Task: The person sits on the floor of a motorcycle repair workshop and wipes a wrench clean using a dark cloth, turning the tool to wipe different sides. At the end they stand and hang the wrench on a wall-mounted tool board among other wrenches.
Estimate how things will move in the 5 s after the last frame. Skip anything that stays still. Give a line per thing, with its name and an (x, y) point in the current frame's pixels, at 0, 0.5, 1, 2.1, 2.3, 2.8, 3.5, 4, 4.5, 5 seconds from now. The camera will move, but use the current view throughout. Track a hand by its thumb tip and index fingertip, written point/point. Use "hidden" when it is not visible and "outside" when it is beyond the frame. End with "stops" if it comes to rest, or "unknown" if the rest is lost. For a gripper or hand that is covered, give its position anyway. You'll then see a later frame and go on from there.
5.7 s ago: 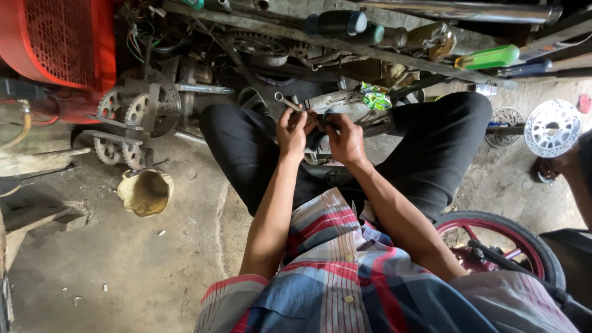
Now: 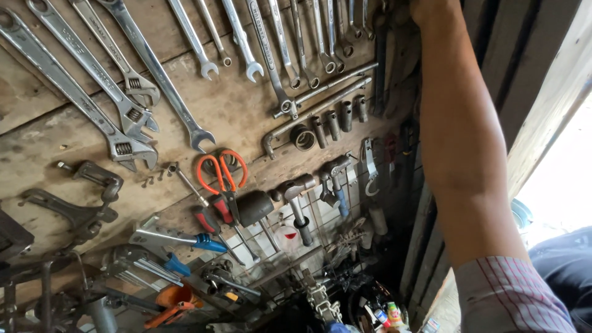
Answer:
right hand: (401, 34)/(401, 34) (389, 166)/(387, 162) outside outside outside outside outside outside outside outside

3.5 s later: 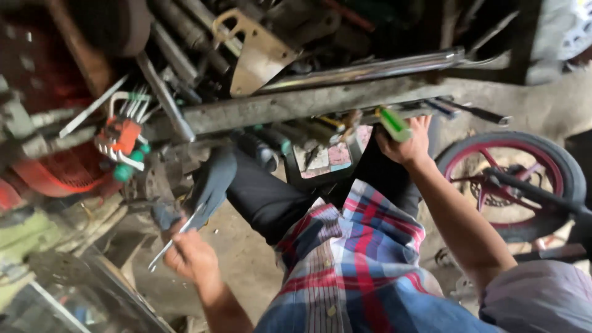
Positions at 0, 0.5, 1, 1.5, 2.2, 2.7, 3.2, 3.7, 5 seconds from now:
silver combination wrench: (176, 238) (233, 249) (280, 256) (298, 277) (273, 280) (279, 280) (245, 254) (246, 230) (257, 222)
dark blue-grey cloth: (205, 190) (243, 221) (301, 298) (314, 282) (309, 277) (314, 212) (311, 173) (297, 241) (302, 270)
left hand: (174, 234)/(184, 222) (236, 245)/(243, 237) (290, 263)/(297, 260) (310, 286)/(308, 272) (291, 280)/(273, 292) (297, 284)/(278, 290) (235, 256)/(259, 248) (246, 235)/(252, 215) (228, 222)/(237, 213)
right hand: (378, 135)/(379, 112) (339, 193)/(329, 187) (303, 296)/(293, 293) (318, 309)/(306, 308) (318, 268)/(317, 260) (299, 199)/(296, 202) (304, 183)/(293, 179) (287, 254)/(280, 250) (273, 269)/(276, 264)

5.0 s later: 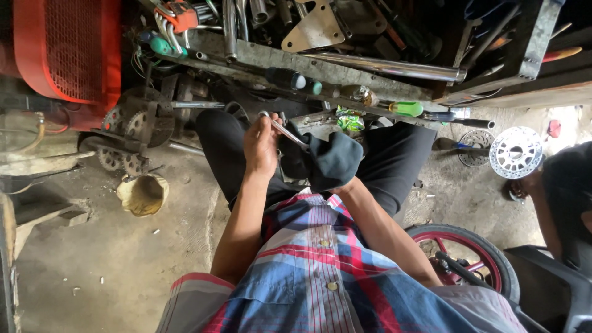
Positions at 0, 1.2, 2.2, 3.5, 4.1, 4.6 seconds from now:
silver combination wrench: (287, 132) (289, 129) (286, 129) (294, 139) (304, 149) (309, 149)
dark blue-grey cloth: (328, 160) (326, 153) (331, 146) (327, 149) (322, 163) (323, 168)
left hand: (265, 119)/(274, 117) (269, 119)/(275, 115) (268, 121)/(273, 119) (274, 127)/(278, 125) (300, 130)/(306, 129) (305, 134)/(311, 133)
right hand: (302, 153)/(309, 147) (308, 151)/(312, 138) (316, 148)/(321, 142) (324, 151)/(323, 140) (319, 166)/(317, 166) (323, 168)/(314, 156)

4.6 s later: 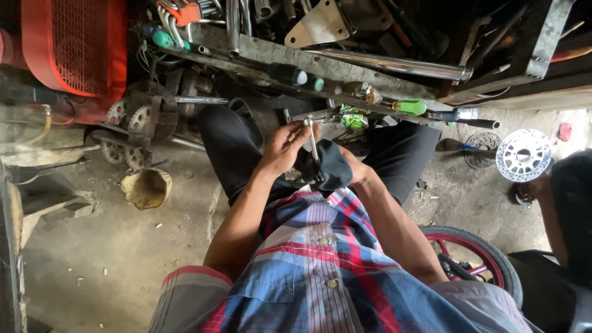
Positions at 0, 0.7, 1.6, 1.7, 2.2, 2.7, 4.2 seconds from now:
silver combination wrench: (313, 145) (321, 131) (333, 146) (339, 158) (325, 159) (324, 158) (294, 165)
dark blue-grey cloth: (327, 166) (321, 153) (334, 164) (339, 163) (354, 157) (349, 157) (319, 139)
left hand: (309, 130)/(315, 129) (308, 158)/(303, 163) (324, 176)/(317, 181) (327, 184)/(320, 187) (312, 170)/(308, 176) (313, 174)/(316, 178) (282, 170)/(287, 189)
right hand: (326, 165)/(317, 153) (320, 152)/(318, 151) (338, 155)/(335, 157) (348, 148)/(345, 156) (369, 141)/(354, 141) (357, 144)/(345, 140) (323, 128)/(321, 129)

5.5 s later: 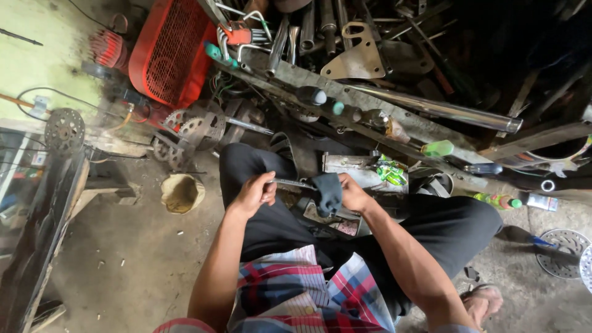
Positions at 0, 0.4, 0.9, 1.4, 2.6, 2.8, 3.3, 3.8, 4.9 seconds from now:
silver combination wrench: (290, 183) (304, 179) (316, 173) (329, 179) (348, 173) (347, 173) (348, 173) (328, 166) hidden
dark blue-grey cloth: (327, 192) (335, 185) (332, 175) (333, 177) (350, 180) (352, 173) (340, 171) (336, 168) (323, 193)
left hand: (273, 173)/(266, 190) (286, 175)/(285, 192) (299, 182)/(307, 193) (319, 195)/(325, 199) (338, 188)/(343, 195) (339, 189)/(342, 196) (339, 194)/(344, 195) (320, 182)/(323, 178) (319, 173)/(325, 169)
right hand: (326, 192)/(324, 192) (334, 174)/(330, 168) (341, 165)/(334, 174) (339, 171)/(335, 171) (369, 172)/(364, 171) (370, 172)/(374, 163) (356, 164)/(351, 165) (344, 166)/(339, 166) (350, 189)/(343, 190)

